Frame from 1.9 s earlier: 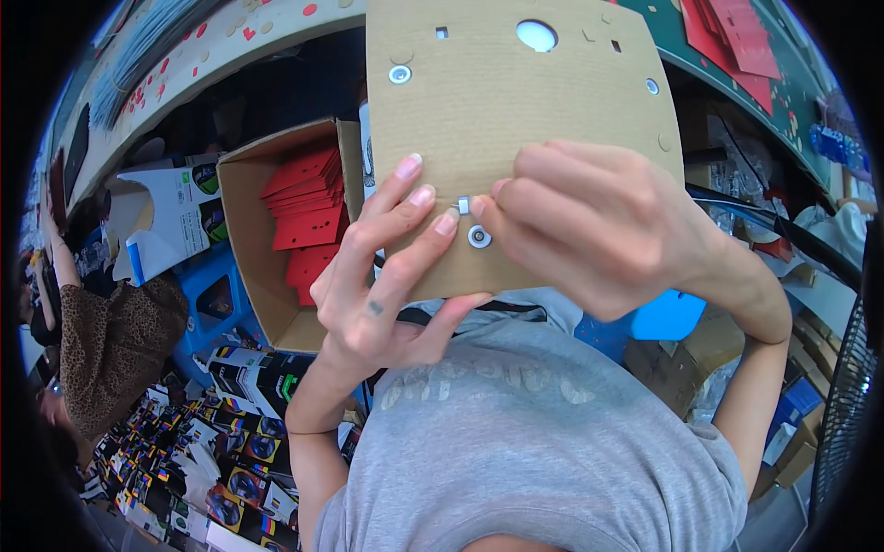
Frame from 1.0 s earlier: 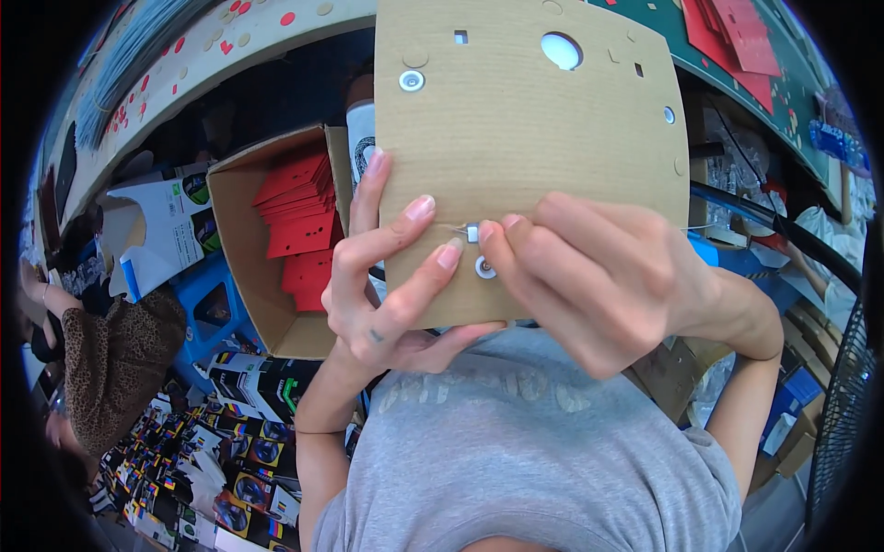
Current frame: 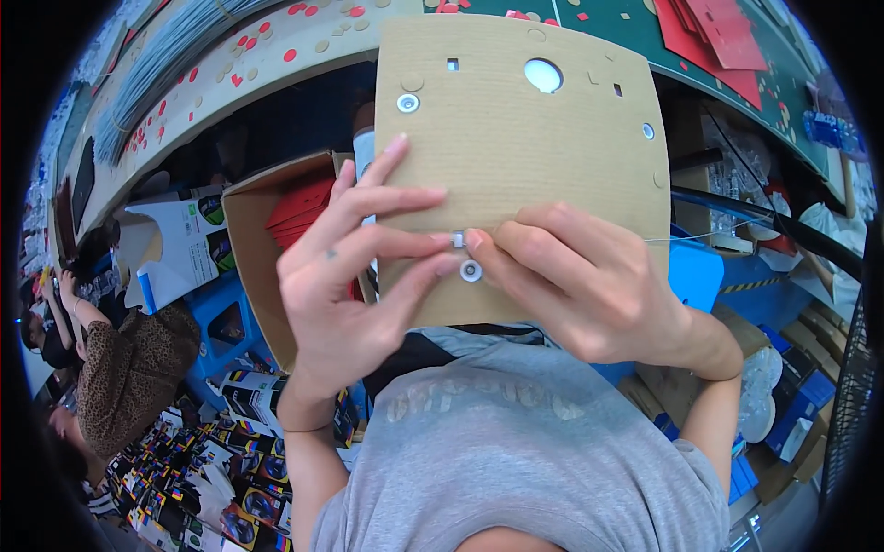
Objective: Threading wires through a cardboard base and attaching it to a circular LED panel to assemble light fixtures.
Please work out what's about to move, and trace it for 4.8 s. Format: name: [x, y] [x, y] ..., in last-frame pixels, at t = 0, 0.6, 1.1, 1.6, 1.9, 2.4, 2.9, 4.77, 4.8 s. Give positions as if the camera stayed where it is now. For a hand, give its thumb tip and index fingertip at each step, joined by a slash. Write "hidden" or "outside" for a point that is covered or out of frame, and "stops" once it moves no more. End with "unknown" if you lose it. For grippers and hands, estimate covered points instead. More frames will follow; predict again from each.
punched cardboard base, brown with a red face: [522, 166] [515, 176] [514, 178] [526, 186] [523, 179] [517, 169] [514, 183] [537, 209] [537, 209]
thin silver tie wire: [658, 240] [650, 244] [586, 254] [593, 258] [619, 234] [585, 232] [547, 260] [674, 259] [673, 260]
left hand: [444, 260]/[436, 242] [438, 255]/[417, 256] [435, 262]/[416, 255] [455, 261]/[439, 267] [442, 251]/[422, 264] [426, 242]/[425, 238] [409, 193]/[388, 99] [557, 272]/[574, 159] [558, 272]/[574, 160]
right hand: [518, 287]/[491, 242] [504, 323]/[482, 248] [529, 319]/[512, 252] [579, 293]/[556, 250] [549, 290]/[528, 249] [509, 327]/[488, 240] [563, 358]/[567, 285] [643, 186]/[630, 155] [642, 186]/[628, 152]

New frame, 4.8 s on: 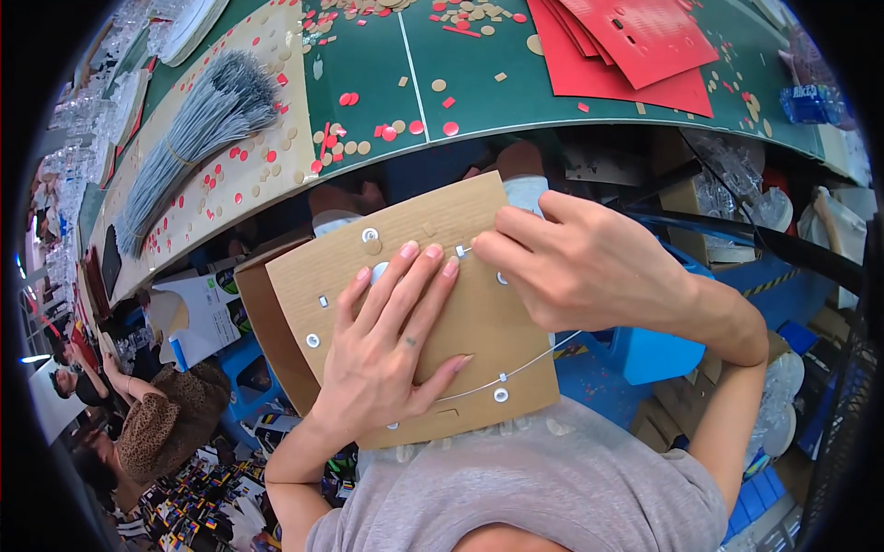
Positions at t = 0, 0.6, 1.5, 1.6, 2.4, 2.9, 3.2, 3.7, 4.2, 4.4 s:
punched cardboard base, brown with a red face: [421, 313] [406, 320] [389, 324] [388, 326] [405, 336] [400, 351] [400, 354] [403, 345] [400, 345] [392, 344]
thin silver tie wire: [564, 341] [546, 354] [565, 329] [561, 338] [523, 270] [493, 304] [485, 301] [503, 290] [500, 282] [497, 279]
left hand: [456, 358]/[447, 266] [443, 365]/[437, 274] [437, 371]/[414, 267] [435, 367]/[410, 262] [353, 316]/[329, 324] [328, 321]/[315, 247] [337, 314]/[307, 240] [338, 309]/[296, 235] [339, 320]/[327, 246] [332, 321]/[320, 243]
right hand: [530, 269]/[504, 243] [511, 285]/[463, 255] [521, 274]/[475, 245] [516, 277]/[475, 249] [482, 321]/[473, 301] [409, 330]/[348, 309] [415, 343]/[349, 309] [423, 331]/[354, 300] [434, 330]/[360, 294] [427, 324]/[356, 292]

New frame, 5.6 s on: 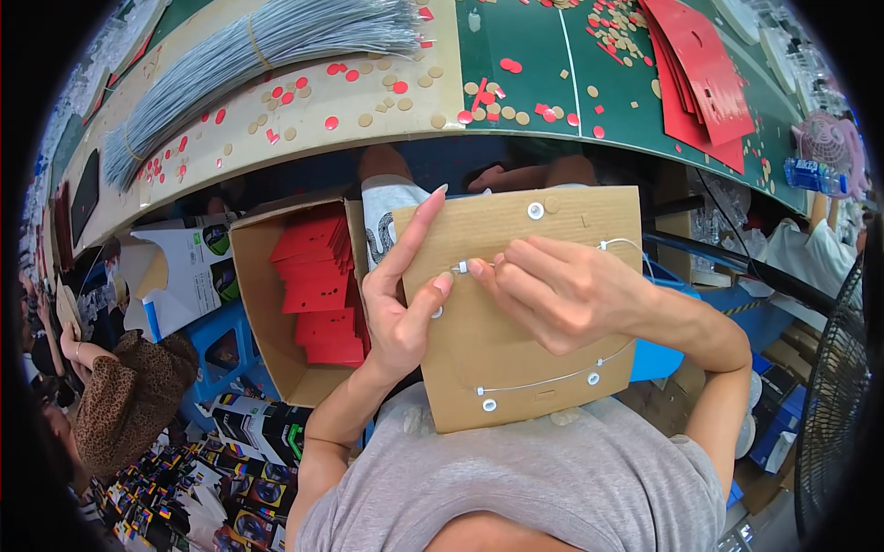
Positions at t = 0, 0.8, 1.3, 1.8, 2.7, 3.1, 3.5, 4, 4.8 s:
punched cardboard base, brown with a red face: [521, 310] [519, 309] [521, 313] [527, 315] [533, 309] [549, 301] [541, 292] [545, 303] [524, 333]
thin silver tie wire: [646, 262] [642, 258] [645, 265] [632, 272] [626, 295] [619, 285] [613, 279] [621, 325] [527, 400]
left hand: [439, 282]/[432, 193] [441, 281]/[426, 197] [441, 280]/[432, 196] [447, 282]/[432, 191] [451, 253]/[456, 260] [445, 248]/[443, 256] [434, 220]/[450, 244] [464, 365]/[454, 324] [472, 264]/[478, 254]
right hand: [525, 284]/[486, 256] [540, 290]/[491, 257] [529, 303]/[492, 261] [536, 298]/[493, 266] [593, 332]/[625, 306] [591, 323]/[619, 286] [587, 320]/[607, 290] [483, 272]/[454, 203] [561, 245]/[555, 225]

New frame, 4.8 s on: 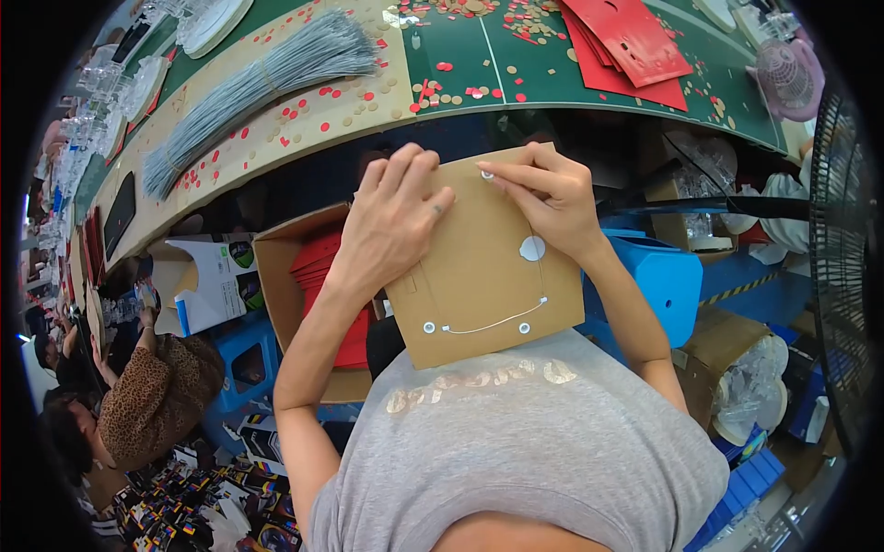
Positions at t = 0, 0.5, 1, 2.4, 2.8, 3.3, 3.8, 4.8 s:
thin silver tie wire: [495, 324] [502, 316] [507, 311] [502, 314] [506, 310] stops
left hand: [432, 210]/[431, 198] [444, 217]/[454, 196] [464, 201]/[465, 180] [452, 212]/[451, 198] [463, 219]/[462, 199] [466, 221]/[460, 201] [444, 205]/[479, 178] [451, 225]/[475, 196]
right hand: [498, 183]/[482, 163] [501, 184]/[489, 169] [502, 188]/[493, 177] [485, 197]/[490, 189] [482, 185]/[488, 179] [482, 181]/[481, 177] [485, 200]/[488, 184] [496, 188]/[504, 150]

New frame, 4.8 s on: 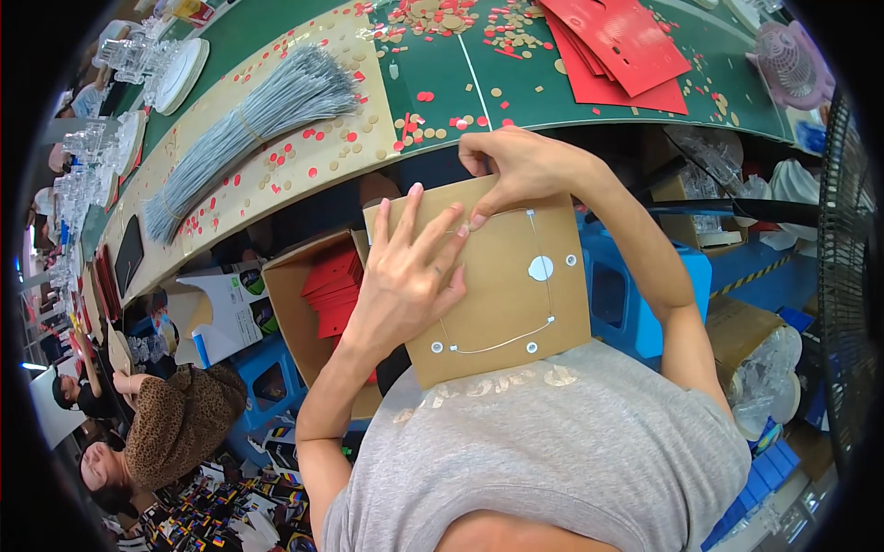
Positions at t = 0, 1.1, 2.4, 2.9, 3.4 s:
punched cardboard base, brown with a red face: [483, 279] hidden [277, 21] stops
round white LED fixture with clear plastic tower: hidden outside outside [265, 130] [342, 273]
left hand: [443, 266]/[464, 236] [313, 145]/[309, 132] [319, 155]/[319, 143] [227, 224]/[253, 168] [255, 343]/[276, 294]

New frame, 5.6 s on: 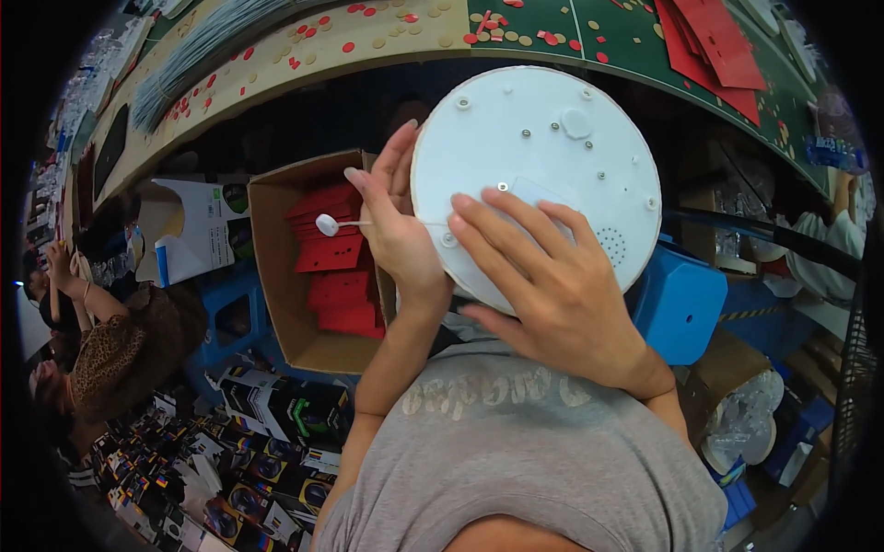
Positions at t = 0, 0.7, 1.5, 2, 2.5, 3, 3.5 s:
round white LED fixture with clear plastic tower: [535, 189] [522, 183] [514, 190] [520, 186] [483, 187] hidden hidden
punched cardboard base, brown with a red face: hidden hidden [706, 12] [706, 14] [612, 128] [527, 191] [531, 192]
left hand: [345, 169]/[413, 130] [451, 273]/[413, 262] [444, 289]/[443, 328] [452, 280]/[461, 316] [426, 263]/[480, 304] [437, 276]/[453, 269] [445, 278]/[461, 276]
right hand: [491, 318]/[460, 227] [545, 307]/[478, 262] [696, 47]/[716, 29] [717, 46]/[718, 36] [760, 181]/[741, 160] [632, 220]/[647, 158] [632, 229]/[648, 155]

